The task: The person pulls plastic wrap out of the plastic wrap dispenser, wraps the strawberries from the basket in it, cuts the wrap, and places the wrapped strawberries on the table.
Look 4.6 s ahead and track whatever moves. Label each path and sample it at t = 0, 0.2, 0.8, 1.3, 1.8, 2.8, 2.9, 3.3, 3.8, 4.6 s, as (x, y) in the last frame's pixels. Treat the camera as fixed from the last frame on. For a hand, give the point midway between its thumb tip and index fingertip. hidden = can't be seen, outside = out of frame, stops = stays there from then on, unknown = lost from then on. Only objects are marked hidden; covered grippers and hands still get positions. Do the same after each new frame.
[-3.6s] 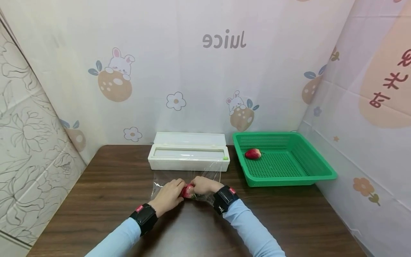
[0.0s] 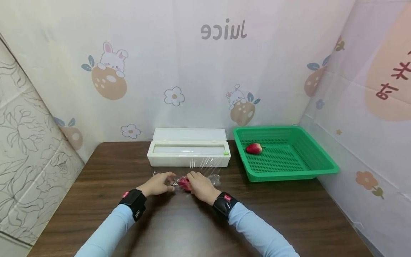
red strawberry: (185, 183) (185, 184) (185, 183) (185, 181) (187, 180) (187, 176) stops
left hand: (180, 184) (172, 184) (164, 178) (184, 181) (191, 181) (193, 177) stops
right hand: (195, 184) (196, 184) (195, 185) (194, 182) (194, 178) (195, 178) (195, 177) (195, 173) (198, 171) (196, 175)

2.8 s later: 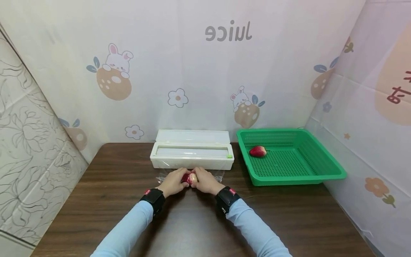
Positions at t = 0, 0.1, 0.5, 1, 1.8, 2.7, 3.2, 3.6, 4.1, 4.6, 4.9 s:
left hand: (195, 180) (195, 179) (196, 180) (196, 179) (196, 177) (195, 173) (196, 174) (195, 173) (193, 174) (195, 173) (202, 166)
right hand: (197, 180) (197, 179) (198, 176) (201, 173) (199, 177) (199, 172) (199, 171) (200, 171) (199, 171) (224, 157) (234, 161)

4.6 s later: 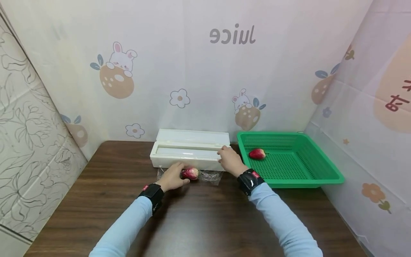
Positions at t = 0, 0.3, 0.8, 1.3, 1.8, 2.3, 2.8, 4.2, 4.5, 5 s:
red strawberry: (190, 173) (199, 171) stops
clear plastic wrap sheet: (191, 175) (204, 169) stops
small green cutter slider: hidden hidden hidden hidden hidden hidden hidden (227, 154) (224, 156) (219, 156)
left hand: (195, 173) (202, 167) (224, 161) (234, 161) (235, 158) (234, 157) (233, 157) (232, 157) (229, 157) (225, 157)
right hand: (224, 159) (234, 162) stops

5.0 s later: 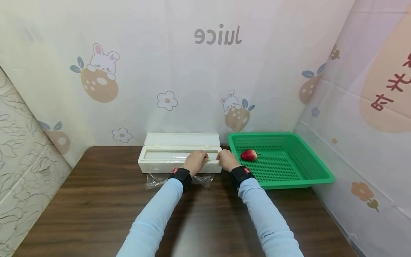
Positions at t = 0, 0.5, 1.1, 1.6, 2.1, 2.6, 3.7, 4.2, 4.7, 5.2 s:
left hand: (214, 160) (207, 159) (205, 159) (205, 159) (204, 159) (199, 158) (191, 160) (178, 160) (173, 160) (165, 161)

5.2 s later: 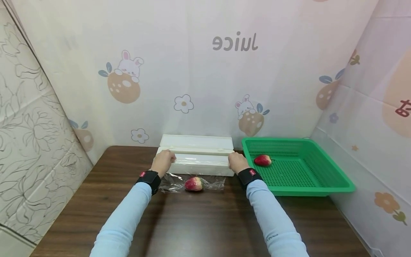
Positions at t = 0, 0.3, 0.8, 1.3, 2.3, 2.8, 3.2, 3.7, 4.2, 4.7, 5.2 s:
red strawberry: (193, 184) (193, 184) (193, 184) (193, 184) (195, 183) (195, 183) (199, 189) (200, 196) (202, 205) (208, 216) (210, 218)
clear plastic wrap sheet: (193, 183) (193, 183) (193, 183) (193, 183) (194, 180) (194, 181) (197, 184) (198, 190) (201, 200) (205, 211) (207, 213)
left hand: (180, 160) (178, 161) (170, 160) (169, 159) (204, 182) (203, 184) (206, 189) (207, 196) (209, 205) (215, 213) (216, 215)
right hand: (238, 164) (238, 165) (238, 165) (238, 165) (239, 166) (238, 166) (240, 166) (240, 166) (232, 170) (212, 199) (215, 201)

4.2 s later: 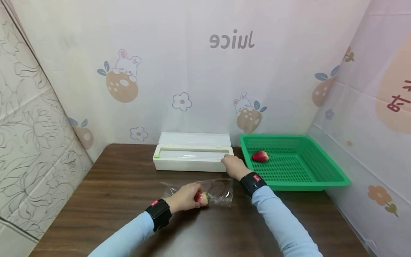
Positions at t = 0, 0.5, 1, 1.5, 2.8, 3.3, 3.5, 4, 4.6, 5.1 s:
red strawberry: (201, 198) (206, 208) (207, 211) (208, 210) (207, 201) (206, 199) (205, 198) (205, 198) (207, 193) (208, 189)
clear plastic wrap sheet: (200, 193) (203, 204) (205, 206) (206, 206) (205, 201) (204, 199) (204, 198) (205, 197) (206, 193) (207, 190)
left hand: (208, 200) (213, 208) (214, 210) (213, 207) (215, 204) (211, 203) (211, 202) (210, 200) (211, 192) (210, 188)
right hand: (231, 166) (211, 195) (214, 197) (215, 196) (217, 191) (216, 191) (213, 190) (213, 188) (215, 193) (214, 192)

